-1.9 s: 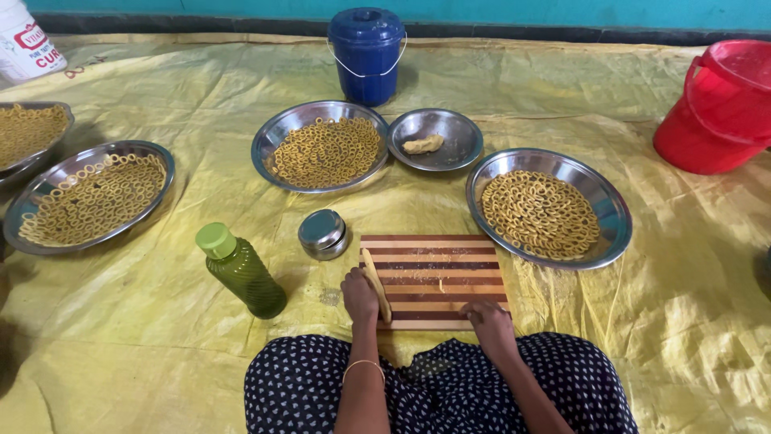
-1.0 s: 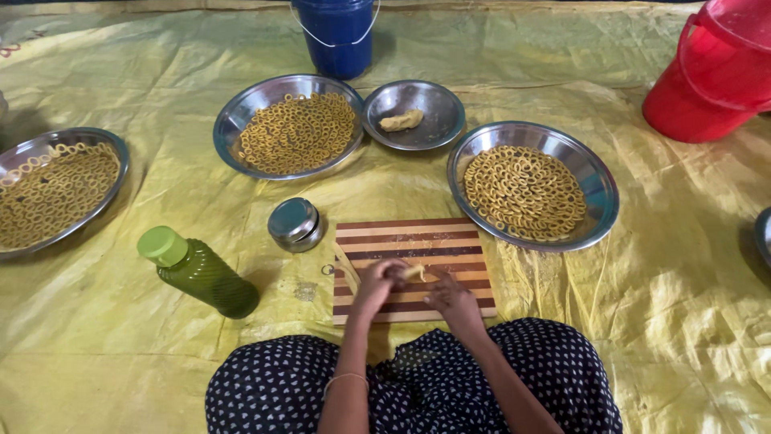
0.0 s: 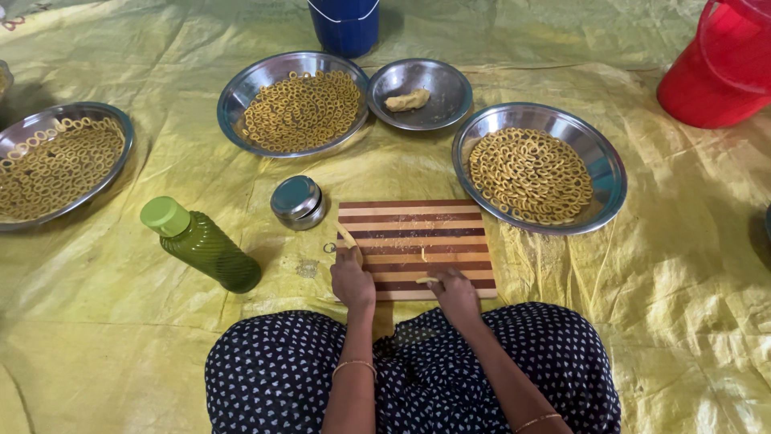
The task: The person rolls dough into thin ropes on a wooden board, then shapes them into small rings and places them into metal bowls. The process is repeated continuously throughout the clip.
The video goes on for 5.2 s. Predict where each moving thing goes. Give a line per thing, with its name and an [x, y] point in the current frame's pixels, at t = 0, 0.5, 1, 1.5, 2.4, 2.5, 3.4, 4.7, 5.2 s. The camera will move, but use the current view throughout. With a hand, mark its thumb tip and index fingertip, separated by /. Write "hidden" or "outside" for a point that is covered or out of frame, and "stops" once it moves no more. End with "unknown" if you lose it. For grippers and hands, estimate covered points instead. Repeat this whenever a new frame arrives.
left hand: [358, 274]/[353, 248] [368, 269]/[360, 245] [369, 275]/[374, 253] [386, 291]/[389, 281] [383, 276]/[383, 261] [381, 273]/[382, 253] [389, 264]/[390, 260] stops

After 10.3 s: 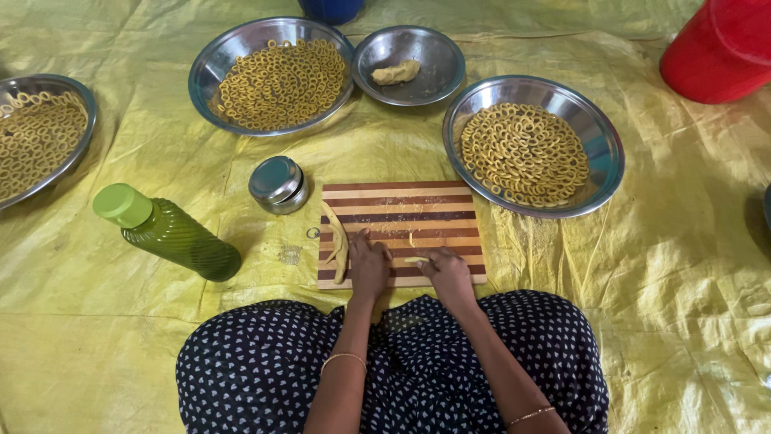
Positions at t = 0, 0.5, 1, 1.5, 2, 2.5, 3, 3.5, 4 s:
small thin dough strip: [417, 259] [417, 259] [415, 261] [415, 262] [415, 260] [413, 259] [421, 256] [394, 273] [396, 255]
left hand: [381, 254]/[383, 254] [377, 248]/[382, 240] [375, 256]/[388, 245] [383, 252]/[391, 246] [380, 251]/[391, 246] [388, 254]/[401, 240] [387, 258]/[397, 232] [359, 244]/[363, 216] [372, 239]/[376, 219]
right hand: [420, 263]/[419, 255] [419, 265]/[418, 255] [419, 265]/[418, 257] [418, 266]/[417, 257] [417, 265]/[416, 256] [415, 263]/[417, 255] [423, 258]/[425, 251] [394, 277]/[402, 271] [412, 253]/[405, 249]

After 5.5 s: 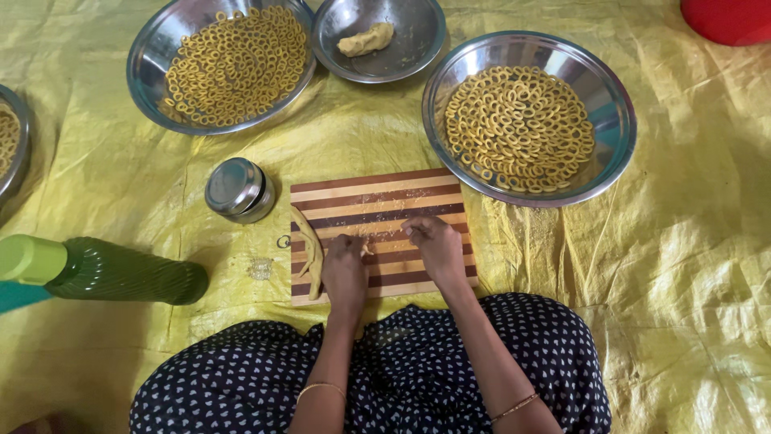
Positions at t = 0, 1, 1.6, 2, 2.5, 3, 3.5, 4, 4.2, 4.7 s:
small thin dough strip: [365, 250] hidden hidden [383, 275] [402, 212] [401, 274] [401, 211] [399, 276] [387, 269] [387, 224]
left hand: [346, 253]/[360, 239] [396, 232]/[375, 207] [404, 180]/[368, 159] [399, 285]/[378, 246] [420, 149]/[386, 122] [419, 280]/[395, 239] [417, 148]/[380, 123] [416, 278]/[392, 236] [397, 267]/[375, 227] [393, 176]/[360, 146]
right hand: [410, 232]/[406, 225] [450, 211]/[445, 200] [450, 202]/[442, 194] [443, 209]/[437, 202] [436, 204]/[430, 198] [432, 210]/[426, 206] [430, 206]/[424, 202] [429, 212]/[424, 208] [429, 214]/[423, 207] [420, 211]/[415, 206]

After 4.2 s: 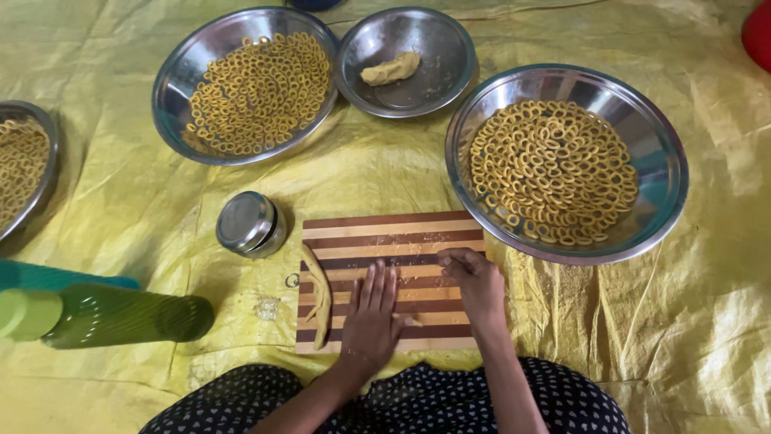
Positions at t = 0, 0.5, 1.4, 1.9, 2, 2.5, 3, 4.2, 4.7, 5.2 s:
small thin dough strip: [400, 318] [404, 265] [413, 254] [404, 312] [402, 301] [393, 252] [402, 312] [415, 321] [408, 258] [397, 336]
left hand: [411, 316]/[390, 271] [413, 212]/[378, 179] [414, 193]/[376, 167] [442, 321]/[412, 277] [453, 330]/[428, 284] [440, 194]/[405, 168] [438, 315]/[408, 275] [428, 337]/[404, 289] [422, 198]/[387, 170] [452, 349]/[419, 305]
right hand: [449, 261]/[443, 252] [439, 257]/[434, 250] [436, 257]/[433, 250] [442, 257]/[440, 250] [447, 257]/[445, 249] [454, 253]/[449, 243] [452, 263]/[451, 249] [434, 264]/[432, 256] [434, 254]/[431, 248] [440, 266]/[435, 257]

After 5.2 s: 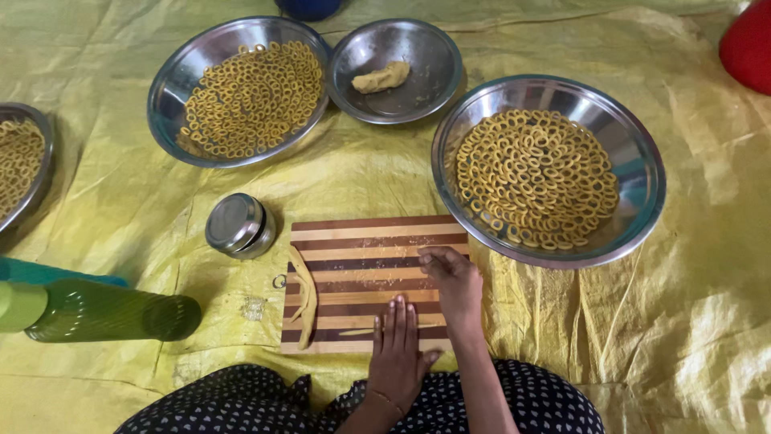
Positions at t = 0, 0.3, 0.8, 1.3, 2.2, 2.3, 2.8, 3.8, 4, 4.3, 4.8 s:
small thin dough strip: [385, 329] [366, 283] [383, 300] [394, 304] [402, 313] [398, 289] [403, 281] [362, 283] [369, 299] [371, 300] [379, 282]
left hand: [439, 342]/[408, 299] [422, 244]/[391, 215] [446, 299]/[432, 270] [390, 291]/[358, 257] [399, 301]/[370, 263] [397, 267]/[367, 233] [404, 254]/[378, 218] [423, 234]/[404, 196] [441, 304]/[416, 266] [434, 293]/[412, 259] [451, 234]/[424, 198]
right hand: [427, 260]/[424, 251] [428, 256]/[424, 244] [433, 253]/[428, 242] [421, 258]/[417, 246] [410, 261]/[406, 250] [411, 259]/[406, 249] [417, 253]/[414, 243] [421, 253]/[416, 243] [421, 255]/[416, 246] [416, 257]/[412, 247] [421, 255]/[416, 241]

